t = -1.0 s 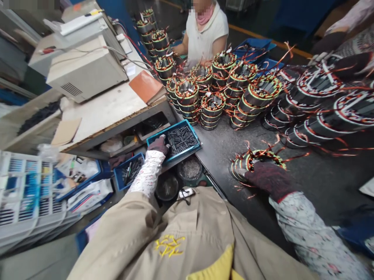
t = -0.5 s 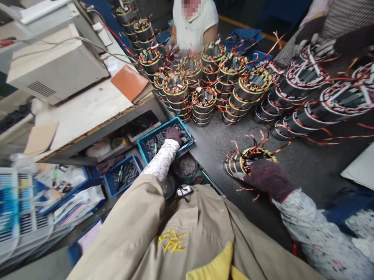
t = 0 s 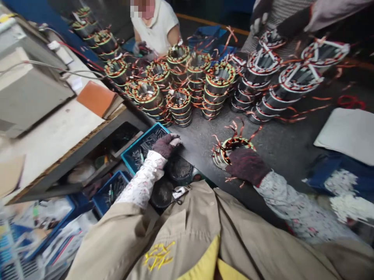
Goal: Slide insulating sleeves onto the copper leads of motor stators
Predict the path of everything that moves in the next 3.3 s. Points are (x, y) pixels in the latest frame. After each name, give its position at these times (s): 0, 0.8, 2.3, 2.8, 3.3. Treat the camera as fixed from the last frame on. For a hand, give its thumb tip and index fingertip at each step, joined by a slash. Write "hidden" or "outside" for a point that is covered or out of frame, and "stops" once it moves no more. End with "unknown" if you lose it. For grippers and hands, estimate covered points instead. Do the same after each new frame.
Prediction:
left hand: (179, 140)/(180, 138) (209, 147)/(208, 143) (216, 157)/(214, 153) unknown

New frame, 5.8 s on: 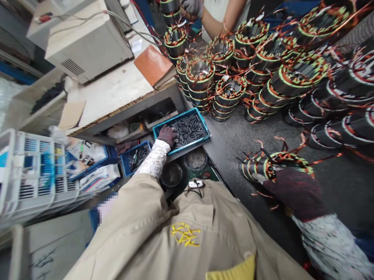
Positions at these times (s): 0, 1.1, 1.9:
copper-wound motor stator: (286, 173) (277, 169) (279, 168)
left hand: (176, 141)/(177, 138) (258, 163)/(255, 159) (241, 165)/(247, 160)
right hand: (259, 175)/(267, 183) (259, 175)/(269, 172) (260, 177)/(266, 172)

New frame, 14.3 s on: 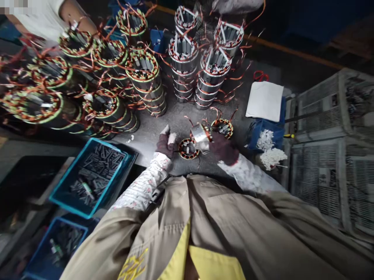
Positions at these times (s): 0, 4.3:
left hand: (174, 134)/(168, 126) (182, 155)/(181, 149)

